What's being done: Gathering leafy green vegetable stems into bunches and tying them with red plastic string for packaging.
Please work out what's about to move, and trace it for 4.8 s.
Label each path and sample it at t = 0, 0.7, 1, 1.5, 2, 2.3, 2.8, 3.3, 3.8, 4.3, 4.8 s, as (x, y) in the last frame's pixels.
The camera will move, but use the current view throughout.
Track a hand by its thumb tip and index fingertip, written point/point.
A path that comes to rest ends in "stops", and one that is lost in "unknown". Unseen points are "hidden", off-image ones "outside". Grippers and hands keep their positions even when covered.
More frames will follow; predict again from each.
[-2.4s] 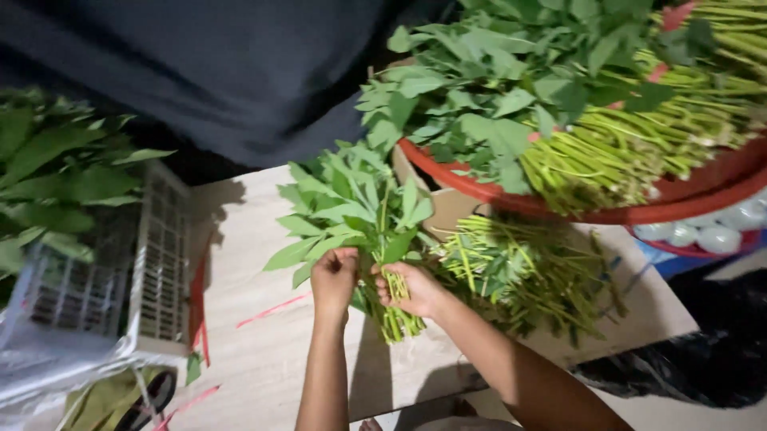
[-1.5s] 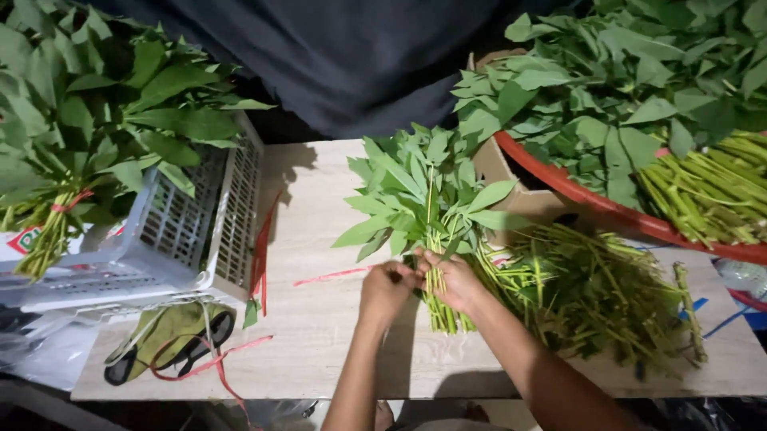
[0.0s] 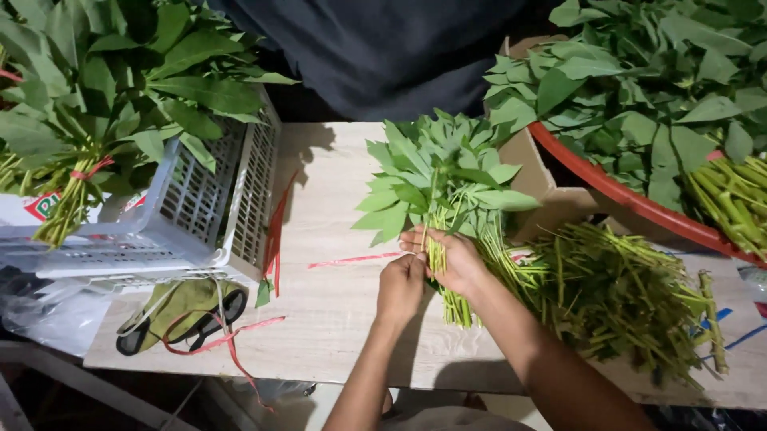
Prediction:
small bunch of leafy green stems: (434, 221) (372, 199) (359, 202) (342, 205) (358, 214) (352, 213) (353, 203) (355, 208) (353, 215) (340, 222) (330, 233)
red plastic string: (355, 259) (355, 259) (355, 259) (362, 257) (369, 256) (366, 256) (366, 260) (355, 275) (369, 259) (384, 277) (364, 260)
left hand: (419, 258)/(430, 278) (395, 217)/(376, 210) (370, 223)/(370, 226) (359, 208)/(356, 212) (349, 260)/(341, 268) (334, 275)/(333, 272) (341, 282)/(339, 274) (346, 376)/(351, 385) (364, 278)/(349, 277) (382, 262)/(384, 262) (356, 239)/(355, 251)
right hand: (427, 231)/(418, 232) (394, 256)/(388, 238) (375, 258)/(373, 261) (362, 259)/(357, 268) (379, 241)/(374, 254) (369, 240)/(365, 248) (371, 229)/(365, 237) (375, 235)/(369, 245) (370, 240)/(367, 249) (361, 245)/(357, 254) (354, 257)/(355, 263)

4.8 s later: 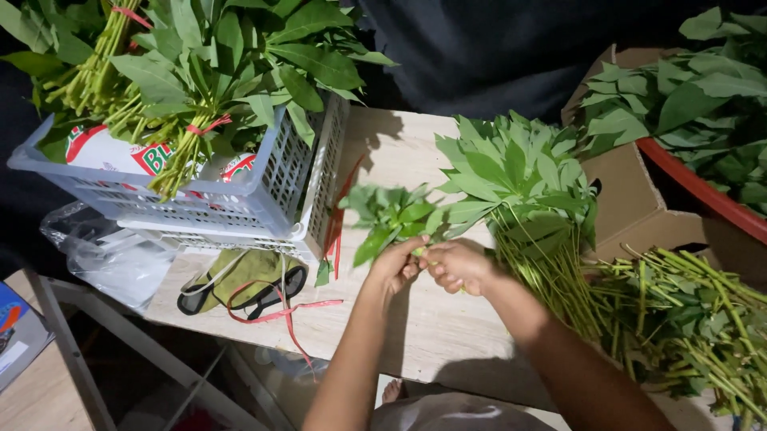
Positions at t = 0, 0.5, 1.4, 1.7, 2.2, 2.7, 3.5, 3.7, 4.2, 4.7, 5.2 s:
small bunch of leafy green stems: (403, 225) (393, 229) (411, 217) (428, 203) (420, 222) (420, 220) (410, 221) (417, 221) (418, 225) (421, 225) (402, 223)
red plastic string: (422, 256) (421, 261) (433, 275) (435, 244) (433, 257) (434, 258) (436, 253) (437, 252) (436, 256) (436, 258) (429, 252)
left hand: (429, 235)/(423, 247) (419, 233)/(413, 244) (441, 257)/(436, 268) (427, 248)/(432, 252) (433, 249)/(431, 253) (434, 257)/(434, 268) (437, 261)/(440, 257) (437, 249)/(436, 261) (443, 252)/(433, 262) (421, 275)/(426, 282) (405, 258)/(400, 268)
right hand: (425, 253)/(425, 260) (425, 255)/(428, 265) (437, 237)/(430, 250) (449, 225)/(444, 238) (443, 247)/(442, 253) (438, 251)/(440, 251) (434, 243)/(440, 254) (439, 242)/(445, 247) (444, 248)/(449, 257) (443, 250)/(454, 258) (431, 257)/(434, 258)

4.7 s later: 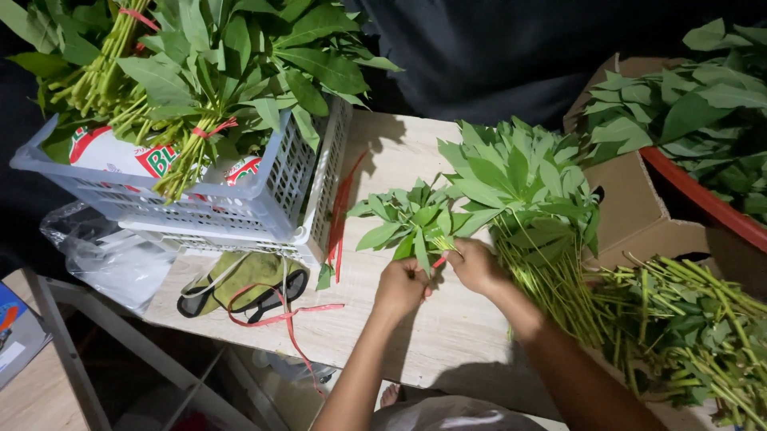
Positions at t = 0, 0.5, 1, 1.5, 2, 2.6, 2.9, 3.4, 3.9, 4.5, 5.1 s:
small bunch of leafy green stems: (423, 227) (405, 225) (387, 245) (406, 256) (400, 242) (403, 218) (408, 218) (391, 235) (393, 255) (391, 267) (400, 251)
red plastic string: (439, 261) (431, 254) (425, 239) (430, 268) (418, 265) (424, 244) (424, 247) (421, 256) (417, 252) (413, 262) (426, 254)
left hand: (423, 278)/(428, 285) (408, 261)/(403, 271) (424, 225)/(425, 222) (425, 257)/(430, 252) (423, 207)/(418, 206) (417, 258)/(420, 252) (412, 270)/(416, 268) (411, 279)/(414, 279) (405, 224)/(404, 232) (424, 261)/(425, 258) (429, 205)/(436, 198)
right hand: (445, 252)/(456, 261) (434, 260)/(436, 261) (413, 272)/(419, 287) (426, 273)/(437, 286) (434, 255)/(432, 262) (442, 239)/(429, 243) (444, 241)/(434, 239) (429, 253)/(425, 252) (426, 270)/(421, 273) (422, 276)/(425, 279) (440, 252)/(432, 251)

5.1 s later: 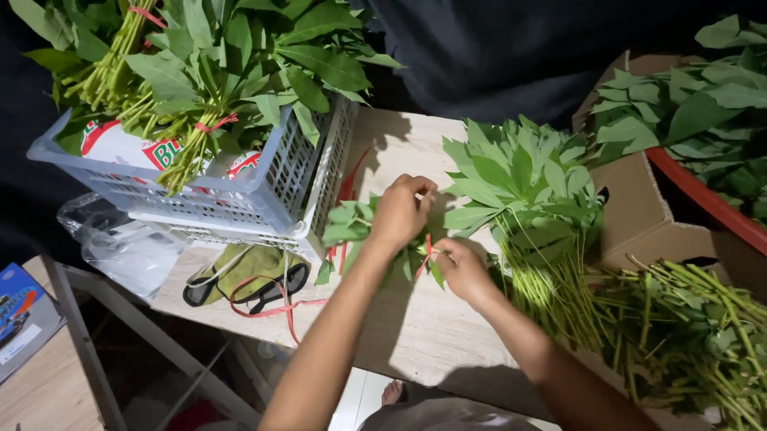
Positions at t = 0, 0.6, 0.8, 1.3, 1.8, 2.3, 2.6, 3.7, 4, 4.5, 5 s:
small bunch of leafy green stems: (401, 248) (411, 233) (411, 234) (410, 231) (414, 227) (431, 226) (435, 225) (396, 236) (385, 244) (383, 253) (427, 234)
red plastic string: (428, 251) (437, 248) (439, 248) (437, 249) (441, 256) (439, 254) (440, 254) (441, 258) (428, 272) (423, 273) (441, 261)
left hand: (431, 203)/(438, 196) (427, 266)/(431, 274) (435, 256)/(441, 256) (427, 252)/(436, 248) (438, 253)/(442, 250) (429, 251)/(431, 244) (425, 261)/(430, 255) (443, 249)/(448, 251) (427, 272)/(433, 270) (434, 274)/(430, 268) (441, 296)/(442, 298)
right hand: (441, 250)/(433, 248) (442, 251)/(439, 251) (442, 254)/(438, 255) (442, 265)/(434, 263) (445, 260)/(441, 261) (447, 258)/(444, 262) (450, 251)/(449, 256) (439, 274)/(438, 266) (432, 282)/(433, 276) (430, 276)/(431, 269) (447, 268)/(444, 271)

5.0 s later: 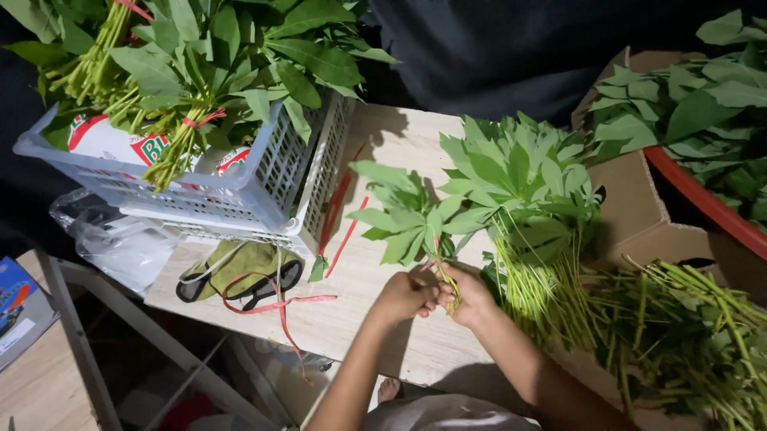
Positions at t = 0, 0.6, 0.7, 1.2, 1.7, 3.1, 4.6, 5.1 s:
small bunch of leafy green stems: (422, 231) (427, 237) (426, 238) (422, 239) (424, 236) (451, 228) (442, 237) (443, 230)
red plastic string: (436, 257) (435, 261) (435, 262) (436, 269) (433, 265) (452, 252) (431, 257) (433, 262)
left hand: (435, 293)/(436, 295) (433, 275)/(430, 265) (430, 269)/(429, 263) (428, 275)/(426, 272) (433, 264)/(431, 261) (413, 262)/(415, 258) (432, 256)/(428, 242) (419, 248)/(410, 231)
right hand: (442, 265)/(438, 268) (438, 269)/(436, 275) (439, 269)/(437, 276) (436, 269)/(434, 274) (432, 272)/(433, 276) (455, 254)/(456, 252) (436, 265)/(434, 262) (435, 262)/(435, 260)

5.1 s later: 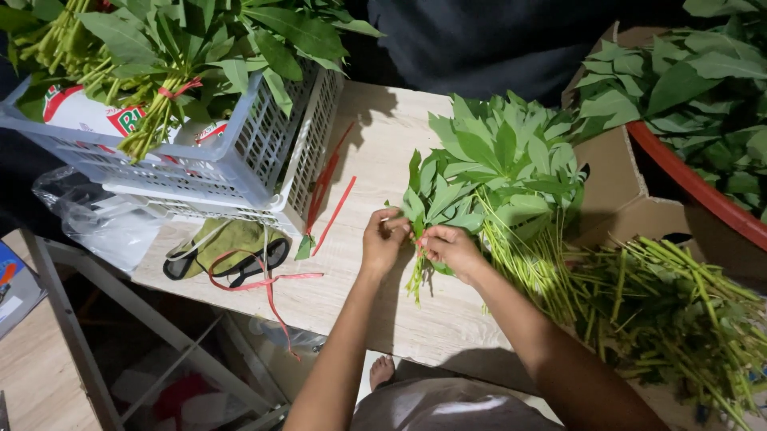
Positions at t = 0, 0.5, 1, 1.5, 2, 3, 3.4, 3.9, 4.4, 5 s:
left hand: (406, 228)/(397, 212) (422, 240)/(424, 237) (422, 241)/(424, 240) (418, 236)/(420, 239) (422, 234)/(425, 236) (418, 235)/(424, 237) (416, 235)/(421, 237) (413, 232)/(418, 234) (413, 233)/(420, 234) (407, 234)/(410, 238)
right hand: (422, 242)/(421, 240) (426, 237)/(425, 234) (427, 234)/(433, 226) (425, 246)/(423, 237) (431, 247)/(427, 240) (430, 235)/(429, 229) (430, 237)/(428, 226) (425, 248)/(423, 235) (427, 246)/(420, 240) (432, 246)/(430, 240)

